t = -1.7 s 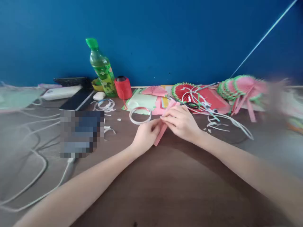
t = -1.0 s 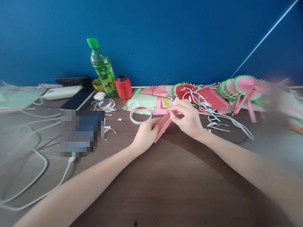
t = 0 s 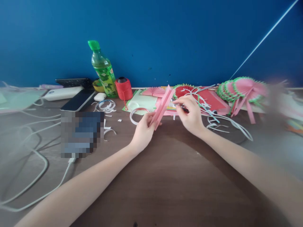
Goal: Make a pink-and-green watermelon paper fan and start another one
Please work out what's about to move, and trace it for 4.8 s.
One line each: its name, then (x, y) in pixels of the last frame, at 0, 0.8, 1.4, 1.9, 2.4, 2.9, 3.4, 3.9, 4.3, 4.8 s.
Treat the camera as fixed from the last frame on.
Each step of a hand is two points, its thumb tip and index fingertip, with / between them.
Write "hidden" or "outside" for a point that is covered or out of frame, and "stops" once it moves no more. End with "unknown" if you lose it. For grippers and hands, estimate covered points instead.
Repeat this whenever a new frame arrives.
folded pink paper strip: (162, 108) (162, 121) (178, 134) (180, 137) (181, 137) (181, 138) (181, 138) (181, 139) (181, 139) (183, 139)
left hand: (158, 122)/(157, 115) (155, 117)/(156, 123) (159, 123)/(160, 124) (160, 127)/(162, 127) (160, 127)/(162, 128) (161, 127)/(162, 129) (161, 127)/(161, 130) (160, 128)/(161, 130) (158, 129)/(161, 130) (161, 129)/(162, 130)
right hand: (178, 106)/(172, 105) (167, 118)/(164, 120) (167, 122)/(164, 126) (168, 124)/(163, 131) stops

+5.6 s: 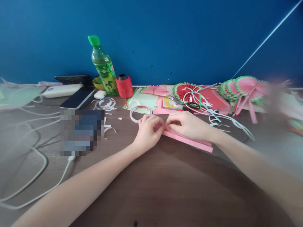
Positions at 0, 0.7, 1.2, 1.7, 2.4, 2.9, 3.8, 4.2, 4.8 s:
folded pink paper strip: (185, 138) (184, 138) (184, 139) (185, 139) (185, 139) (185, 138) (186, 138) (185, 137) (181, 129)
left hand: (162, 127)/(164, 129) (163, 128)/(162, 131) (162, 128)/(164, 130) (162, 129)/(164, 129) (162, 129)/(164, 129) (162, 129)/(164, 129) (163, 129)/(164, 130) (163, 129)/(164, 130) (151, 117)/(151, 118)
right hand: (171, 125)/(166, 131) (170, 126)/(166, 131) (170, 126)/(165, 132) (171, 126)/(166, 131) (170, 126)/(165, 132) (171, 126)/(166, 130) (171, 127)/(168, 131) (171, 127)/(167, 131) (176, 122)/(173, 126)

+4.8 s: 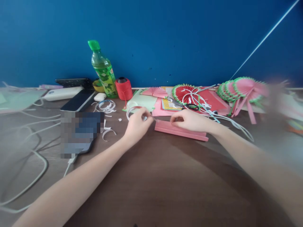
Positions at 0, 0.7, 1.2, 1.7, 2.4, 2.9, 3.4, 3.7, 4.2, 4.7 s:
folded pink paper strip: (180, 131) (169, 130) (170, 131) (165, 133) (161, 132) (163, 134) (163, 137) (164, 135) (163, 129) (162, 130)
left hand: (150, 119)/(150, 120) (118, 105)/(119, 92) (137, 104)/(140, 107) (156, 130)/(153, 133) (150, 127)/(152, 127) (154, 141)/(154, 140) (154, 145)/(153, 143) (154, 143)/(155, 142) (155, 135)/(155, 137) (150, 135)/(153, 139)
right hand: (175, 124)/(172, 128) (165, 124)/(158, 127) (165, 127)/(159, 127) (165, 129)/(161, 132) (170, 128)/(169, 128) (173, 142)/(176, 138) (175, 144)/(173, 142) (168, 142)/(172, 143) (174, 135)/(174, 137) (174, 133)/(174, 135)

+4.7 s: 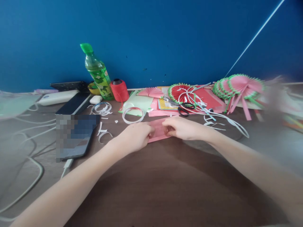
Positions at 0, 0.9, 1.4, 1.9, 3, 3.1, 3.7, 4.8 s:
left hand: (146, 136)/(150, 140) (146, 134)/(148, 138) (144, 135)/(146, 139) (146, 137)/(145, 138) (145, 136)/(143, 136) (144, 134)/(144, 137) (140, 129)/(142, 133) (142, 131)/(145, 132)
right hand: (171, 133)/(170, 135) (168, 132)/(167, 132) (167, 135)/(169, 135) (166, 135)/(169, 133) (166, 134)/(168, 130) (167, 131)/(169, 131) (166, 126)/(168, 127) (167, 128)/(166, 127)

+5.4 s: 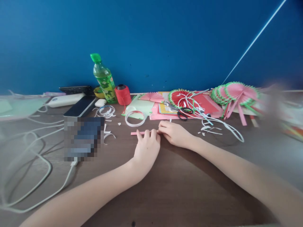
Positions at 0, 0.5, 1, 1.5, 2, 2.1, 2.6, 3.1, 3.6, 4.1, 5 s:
folded pink paper strip: (154, 132) (155, 133) (155, 132) (156, 115) (157, 104) (156, 103) (152, 102) stops
square pink paper sheet: hidden hidden hidden hidden hidden hidden (160, 113) (160, 113) (160, 112) (164, 108) (163, 91)
right hand: (161, 131)/(158, 135) (173, 138)/(161, 131) (172, 133)/(167, 131) (176, 119)/(171, 121) (175, 109)/(169, 106) (177, 109)/(170, 107) (169, 113)/(165, 113) (169, 112)/(164, 110) (168, 107)/(166, 110) (167, 102)/(167, 104) (184, 63)/(180, 66)

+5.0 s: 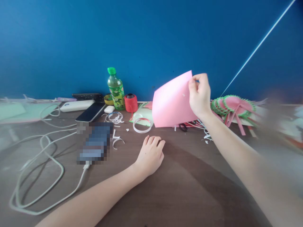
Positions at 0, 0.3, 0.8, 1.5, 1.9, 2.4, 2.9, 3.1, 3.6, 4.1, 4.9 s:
square pink paper sheet: (174, 102) (168, 108) (161, 135) (163, 128) (162, 132) (162, 134) stops
left hand: (159, 149)/(165, 144) (156, 143)/(161, 137) (151, 136)/(155, 135) (155, 137)/(155, 140) (150, 141)/(145, 146) (150, 150)/(145, 152) (151, 151)/(144, 151) (151, 151)/(144, 151) (151, 152)/(141, 148) (146, 151)/(143, 149) (145, 153)/(155, 150)
right hand: (192, 81)/(189, 83) (186, 98)/(182, 97) (162, 163)/(157, 161) (167, 146)/(167, 141) (176, 147)/(176, 149) (176, 149)/(180, 150) (175, 151)/(180, 151) (175, 151)/(181, 150) (174, 152)/(184, 146) (182, 151)/(186, 146) (186, 151)/(189, 147)

